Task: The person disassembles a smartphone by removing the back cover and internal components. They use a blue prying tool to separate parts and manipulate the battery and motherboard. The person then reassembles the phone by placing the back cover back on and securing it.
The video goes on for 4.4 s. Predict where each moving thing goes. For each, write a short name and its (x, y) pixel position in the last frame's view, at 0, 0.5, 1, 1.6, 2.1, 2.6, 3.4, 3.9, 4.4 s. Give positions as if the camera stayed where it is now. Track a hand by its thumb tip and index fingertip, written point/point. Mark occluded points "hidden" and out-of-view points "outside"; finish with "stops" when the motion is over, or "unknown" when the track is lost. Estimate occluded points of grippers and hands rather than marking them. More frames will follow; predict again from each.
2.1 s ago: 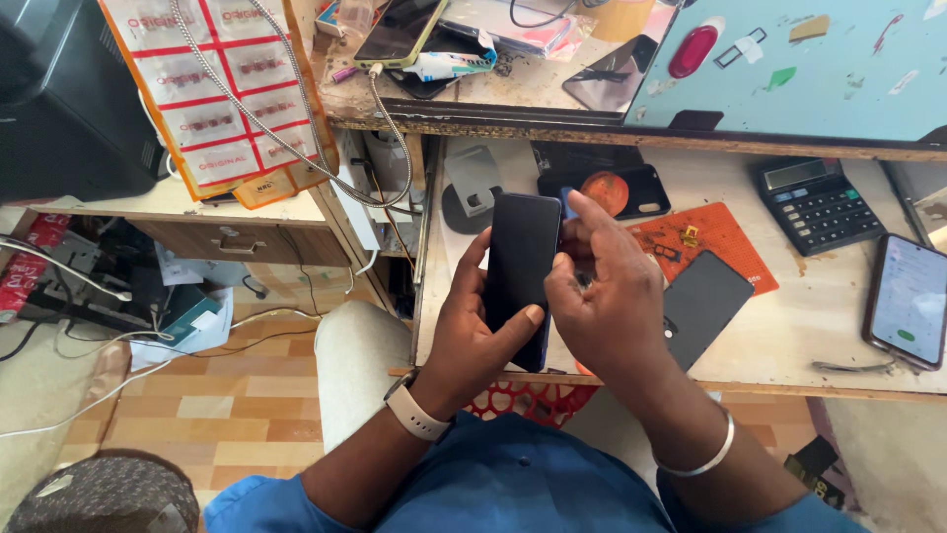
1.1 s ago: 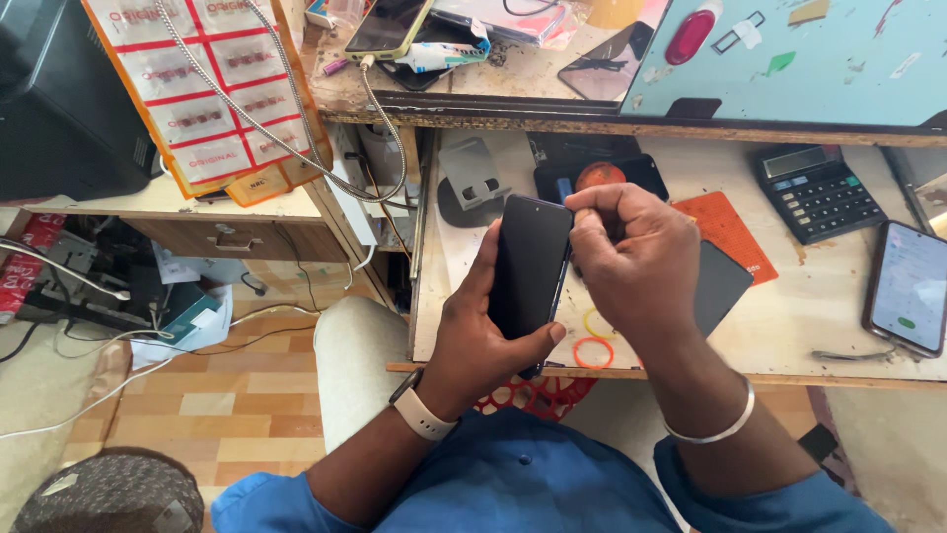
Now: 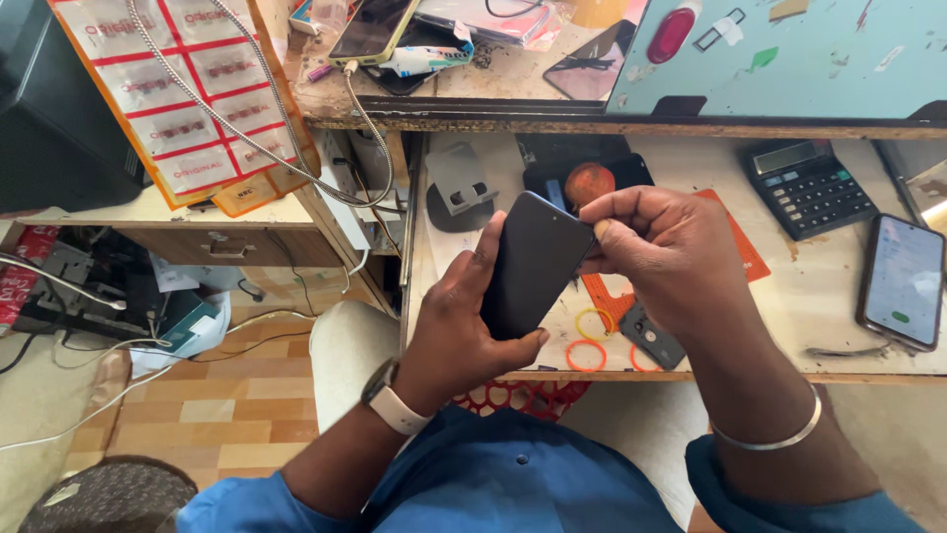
smartphone with open back: (534, 266) (518, 278) (513, 281) (477, 292) (475, 294) (477, 286) (483, 288) (509, 304) (514, 318)
blue pen-shaped tool: (555, 194) (555, 194) (555, 194) (552, 208) (621, 188) (563, 220) (573, 233) stops
black motherboard cover: hidden hidden hidden (504, 239) (500, 240) (500, 231) (473, 231) (511, 274) (523, 304)
left hand: (540, 340)/(497, 205) (492, 347)/(509, 216) (485, 352)/(510, 232) (439, 272)/(517, 281) (438, 279)/(512, 276) (438, 270)/(512, 272) (498, 323)/(516, 278) (525, 357)/(542, 327) (533, 373)/(543, 333)
right hand: (599, 223)/(583, 220) (585, 260)/(568, 243) (590, 262)/(561, 244) (546, 239)/(577, 223) (610, 211)/(605, 192) (567, 249)/(587, 231) (531, 328)/(529, 307) (550, 276)/(565, 265) (561, 295)/(590, 257)

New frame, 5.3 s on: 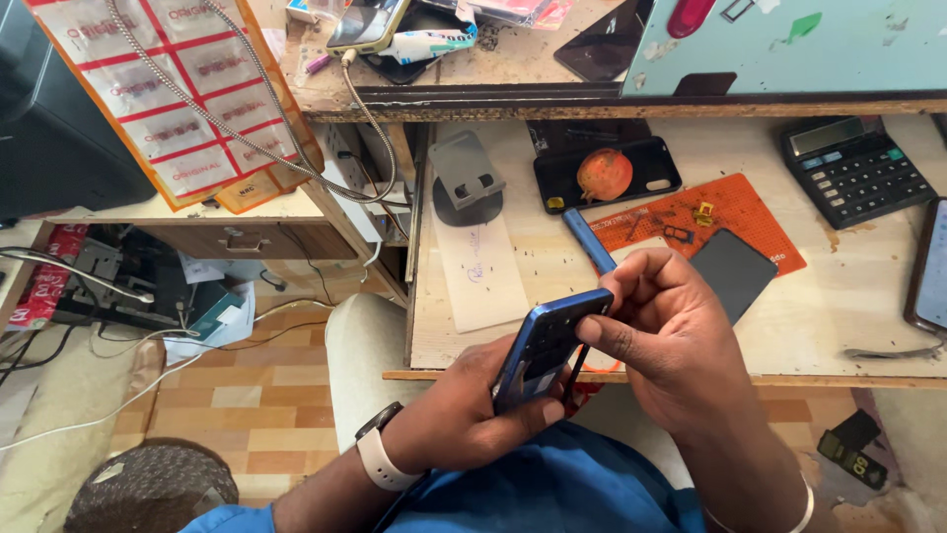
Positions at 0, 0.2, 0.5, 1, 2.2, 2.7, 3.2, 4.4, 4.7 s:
smartphone with open back: (545, 349) (545, 356) (543, 364) (540, 368) (527, 391) (530, 385) (531, 385) (512, 315) (503, 299)
blue phone frame: hidden hidden hidden hidden hidden hidden hidden (509, 312) (490, 311)
black motherboard cover: (559, 326) (560, 335) (561, 341) (559, 344) (542, 363) (539, 361) (543, 360) (491, 256) (486, 254)
left hand: (558, 411)/(565, 375) (554, 416)/(564, 374) (547, 422)/(560, 384) (542, 431)/(558, 386) (528, 455)/(529, 422) (531, 446)/(536, 417) (534, 453)/(532, 434) (498, 297)/(510, 270) (482, 308)/(505, 268)
right hand: (588, 326)/(616, 286) (595, 330)/(621, 288) (598, 341)/(626, 289) (597, 352)/(628, 298) (563, 363)/(582, 329) (554, 358)/(571, 307) (545, 347)/(566, 312) (545, 330)/(550, 298) (504, 345)/(499, 315)

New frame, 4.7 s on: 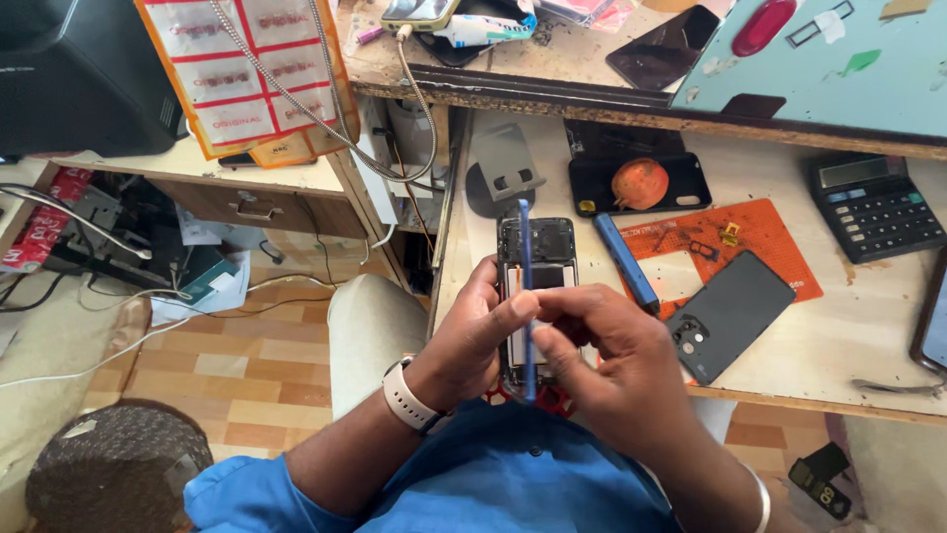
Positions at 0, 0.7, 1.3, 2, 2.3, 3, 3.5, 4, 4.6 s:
smartphone with open back: (542, 290) (544, 311) (542, 310) (544, 336) (544, 334) (546, 295) (636, 290) (610, 323) (586, 349)
blue phone frame: (527, 301) (501, 299) (497, 302) (509, 309) (509, 308) (485, 294) (505, 297) (529, 274) (529, 274)
black motherboard cover: (543, 241) (548, 243) (620, 246) (641, 252) stops
left hand: (523, 296)/(540, 261) (512, 289)/(554, 258) (508, 293)/(560, 254) (517, 309)/(548, 260) (517, 308)/(549, 261) (488, 280)/(551, 249) (508, 267)/(507, 234) (560, 307)/(548, 231) (538, 341)/(523, 308)
right hand: (541, 335)/(538, 305) (570, 252)/(579, 243) (638, 226)/(650, 217) (529, 278)/(529, 271) (534, 277)/(531, 268) (563, 322)/(571, 272) (675, 303)/(640, 273) (645, 314)/(601, 300) (610, 324)/(563, 324)

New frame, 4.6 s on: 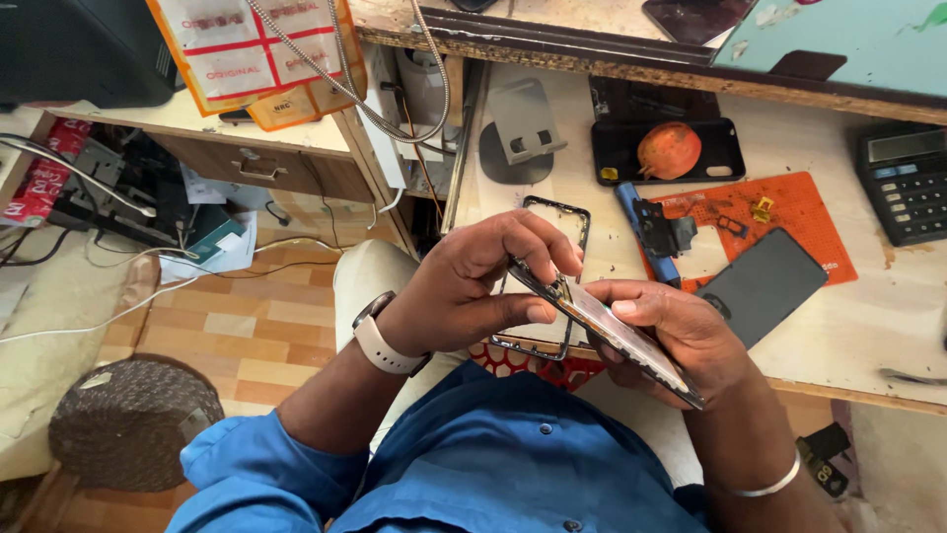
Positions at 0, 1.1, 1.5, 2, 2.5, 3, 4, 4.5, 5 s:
smartphone with open back: (604, 329) (553, 390) (561, 408) stops
left hand: (554, 319)/(540, 283) (554, 341)/(559, 320) (570, 357)/(576, 340) (578, 360)/(586, 343) stops
right hand: (630, 302)/(578, 300) (588, 393)/(572, 386) (593, 408)/(589, 404) (595, 415)/(598, 407) (596, 416)/(598, 408) (597, 413)/(600, 407) (596, 408)/(598, 400) (596, 409)/(600, 406) (595, 411)/(599, 408)

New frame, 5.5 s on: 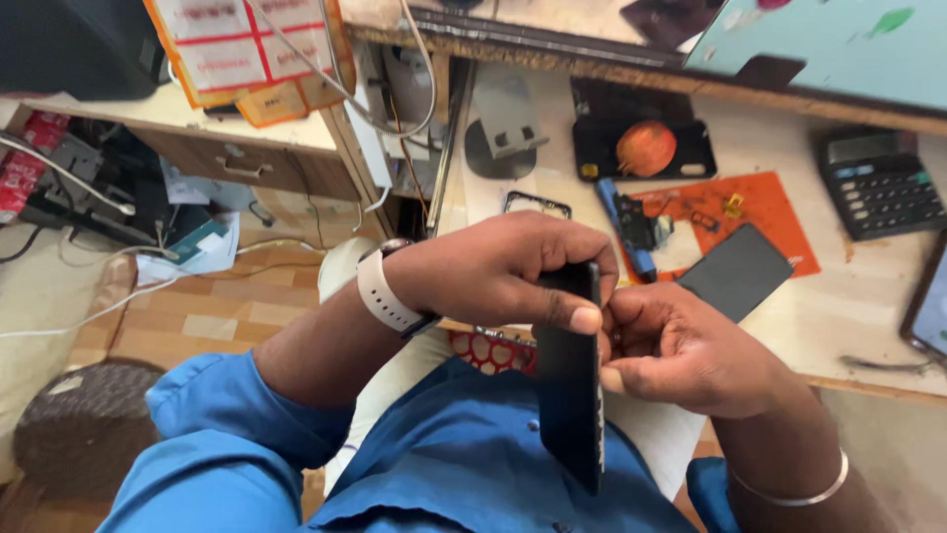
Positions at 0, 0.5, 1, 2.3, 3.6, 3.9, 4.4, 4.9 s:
smartphone with open back: (571, 378) (636, 209) (625, 202) (629, 217) (648, 112) (649, 114) (646, 114) (633, 106)
left hand: (592, 330)/(594, 298) (647, 136)/(640, 138) (633, 116)/(620, 119) (623, 131)/(612, 135) (600, 53)/(590, 58) (597, 72)/(606, 59) (607, 101)/(604, 56) (536, 59)/(517, 22)
right hand: (613, 377)/(596, 357) (677, 184)/(609, 165) (650, 165)/(602, 145) (654, 175)/(613, 172) (666, 135)/(619, 81) (670, 129)/(617, 82) (669, 130)/(616, 88) (646, 134)/(607, 112)

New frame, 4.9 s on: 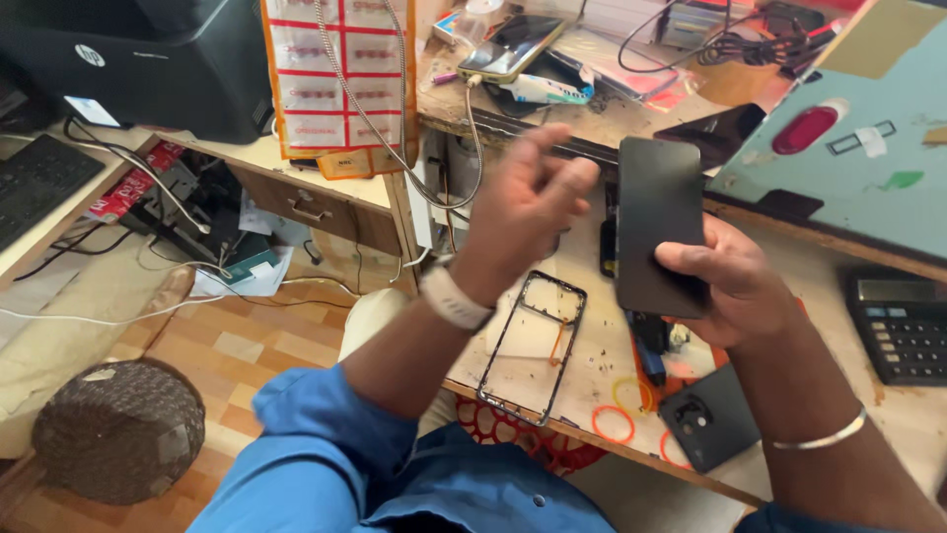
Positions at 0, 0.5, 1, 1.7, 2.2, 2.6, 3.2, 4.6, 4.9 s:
smartphone with open back: (660, 227) (642, 230) (637, 234) (637, 218) (658, 211) (646, 214) (640, 218) (615, 238) (623, 223)
braided charging cable: (411, 178) (390, 133) (444, 197) (449, 226) (441, 231) (442, 228) (451, 228) (451, 206) (451, 206)
left hand: (579, 174)/(568, 140) (503, 85)/(476, 75) (495, 74)/(473, 78) (591, 295)/(572, 282) (573, 292)/(559, 289) (570, 290)/(555, 284) (570, 301)/(559, 283) (581, 282)/(549, 216) (645, 262)/(603, 201)
right hand: (668, 253)/(637, 226) (667, 244)/(633, 227) (673, 244)/(628, 237) (643, 250)/(622, 222) (624, 262)/(631, 231) (616, 262)/(621, 229) (613, 264)/(611, 239) (595, 286)/(596, 247) (587, 295)/(595, 257)

